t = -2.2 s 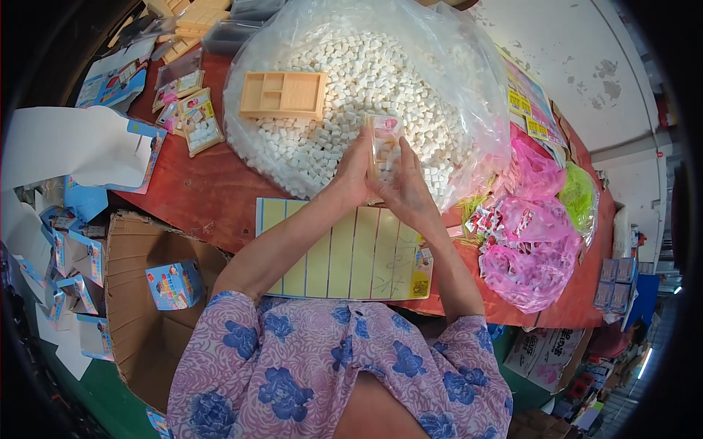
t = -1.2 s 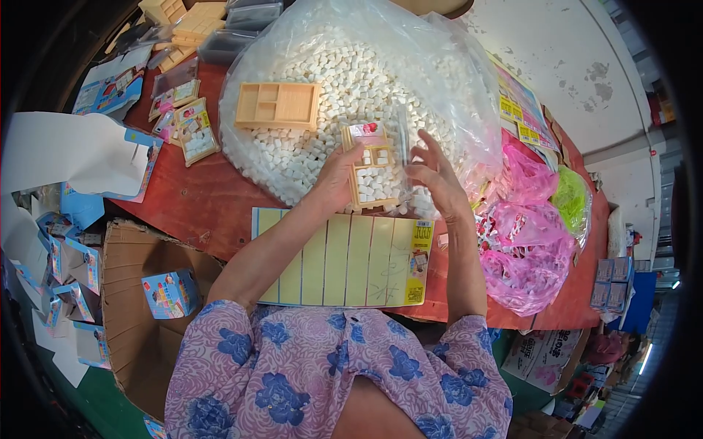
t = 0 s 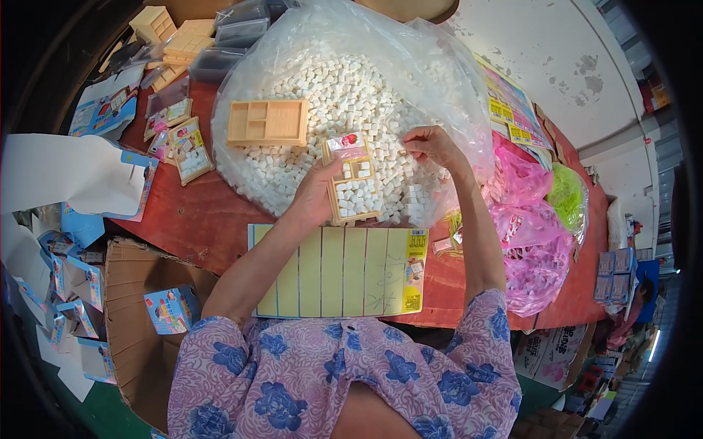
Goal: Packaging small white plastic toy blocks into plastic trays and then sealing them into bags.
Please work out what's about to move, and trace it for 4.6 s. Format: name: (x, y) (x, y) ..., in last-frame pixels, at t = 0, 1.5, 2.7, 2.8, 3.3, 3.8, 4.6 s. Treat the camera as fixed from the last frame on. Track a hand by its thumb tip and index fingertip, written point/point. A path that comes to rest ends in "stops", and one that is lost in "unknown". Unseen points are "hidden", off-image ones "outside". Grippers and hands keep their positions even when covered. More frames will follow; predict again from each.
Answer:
beige tray filled with white blocks: (353, 178) (360, 186) (349, 232) stops
left hand: (342, 159)/(352, 154) (357, 165)/(371, 163) (349, 218)/(357, 215) stops
right hand: (407, 145)/(407, 146) (390, 175)/(393, 181) (414, 247)/(411, 234) (413, 249)/(411, 236) (411, 258)/(408, 239) (409, 256)/(407, 242) (405, 272)/(406, 248)

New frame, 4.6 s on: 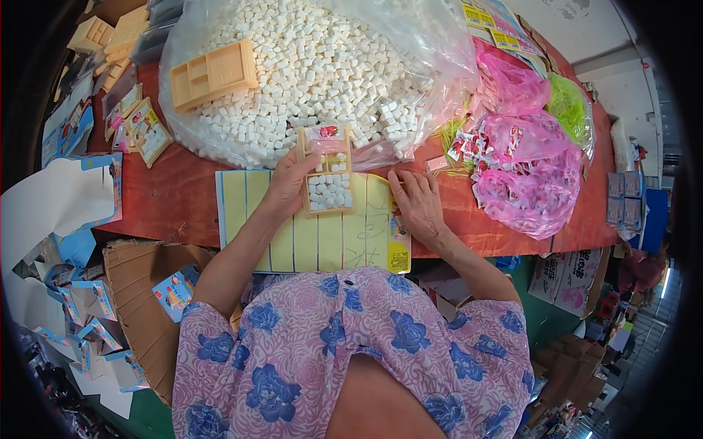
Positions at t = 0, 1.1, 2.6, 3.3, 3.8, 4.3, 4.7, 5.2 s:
beige tray filled with white blocks: (327, 168) (333, 172) (355, 164) (354, 165) (379, 150) (356, 151) (311, 143) (165, 142)
yellow label sticker: (398, 226) (401, 232) (359, 149) (346, 160) (373, 140) (353, 149) (306, 142) (163, 139)
left hand: (322, 155)/(330, 148) (326, 157)/(332, 148) (339, 149)/(349, 137) (348, 151)/(357, 137) (353, 154)/(340, 135) (345, 156)/(349, 151) (301, 152)/(301, 151) (161, 142)/(157, 136)
right hand: (401, 202)/(397, 175) (412, 204)/(413, 196) (405, 133)/(417, 124) (370, 165)/(361, 149) (384, 152)/(383, 135) (364, 162)/(360, 139) (318, 148)/(314, 125) (257, 92)/(256, 91)

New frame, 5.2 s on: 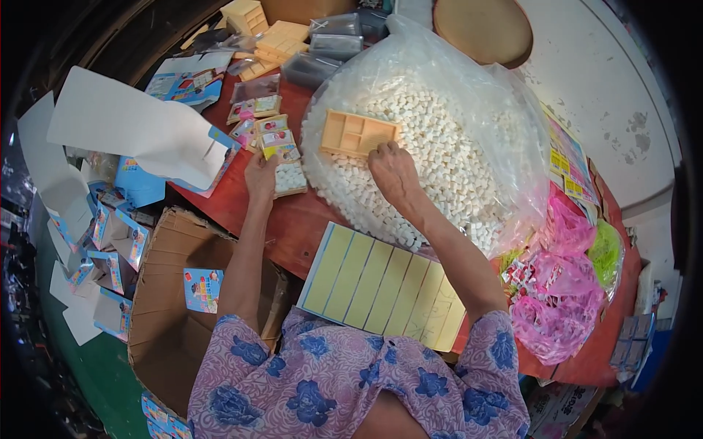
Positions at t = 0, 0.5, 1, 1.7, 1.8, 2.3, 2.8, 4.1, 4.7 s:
beige compartment tray: (360, 135) (371, 128) (420, 175) (428, 167) (428, 167) (441, 159) (431, 152) (436, 174) (427, 175)
handful of white blocks: hidden hidden hidden (461, 167) (456, 169) hidden hidden (448, 190) (431, 198)
left hand: (280, 155)/(277, 148) (322, 161)/(310, 146) (418, 180)/(413, 183) (430, 170)/(417, 163) (433, 167)/(418, 159) (448, 163)/(438, 155) (439, 156)/(430, 151) (432, 173)/(438, 168) (422, 173)/(426, 168)
right hand: (383, 164)/(383, 163) (392, 171)/(394, 170) (453, 188)/(462, 163) (452, 169)/(456, 162) (448, 168)/(452, 163) (455, 163)/(457, 147) (467, 162)/(465, 150) (472, 184)/(474, 169) (441, 175)/(443, 172)

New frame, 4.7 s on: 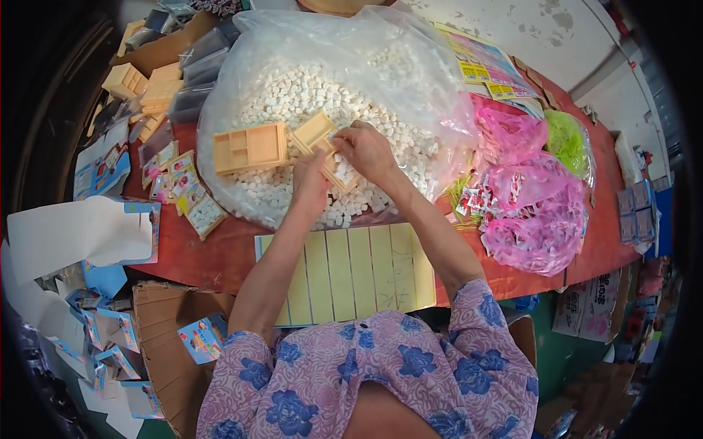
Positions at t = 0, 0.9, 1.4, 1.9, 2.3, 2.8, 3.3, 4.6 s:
beige compartment tray: (327, 150) (316, 150) (315, 160) (324, 169) (325, 170) (327, 171) (328, 173) (338, 183)
small red and white sachet: hidden hidden hidden (466, 196) (468, 190) (447, 210) (468, 194) (325, 154)
small pink packet: (450, 218) (450, 218) (450, 218) (450, 218) (450, 218) (442, 215) (466, 203) (321, 161)
handful of white blocks: (344, 170) (332, 172) (326, 174) (335, 181) (336, 182) (339, 184) (338, 187) (344, 201)
left hand: (323, 151)/(327, 143) (313, 150)/(317, 141) (304, 160)/(308, 151) (309, 165)/(315, 156) unknown
right hand: (341, 143)/(343, 139) (332, 141)/(331, 140) (353, 136)/(349, 132) (457, 199)/(471, 199) (468, 198)/(479, 192) (451, 216)/(455, 209) (463, 206)/(469, 204) (409, 143)/(407, 139)

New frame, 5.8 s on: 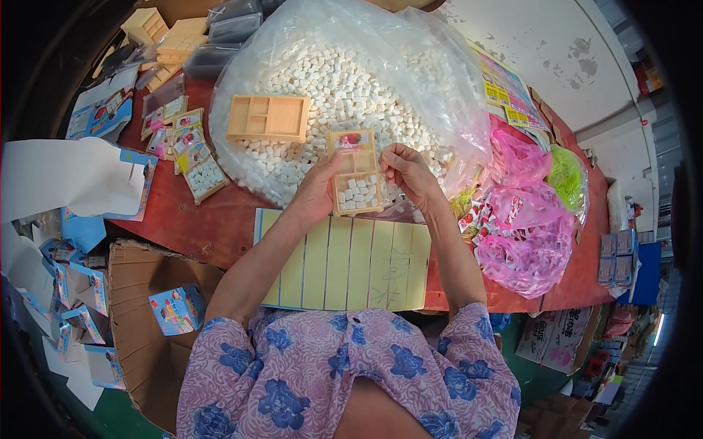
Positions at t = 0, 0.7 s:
left hand: (341, 153)/(362, 153) (338, 164)/(346, 151)
right hand: (387, 153)/(388, 160) (388, 179)/(387, 183)

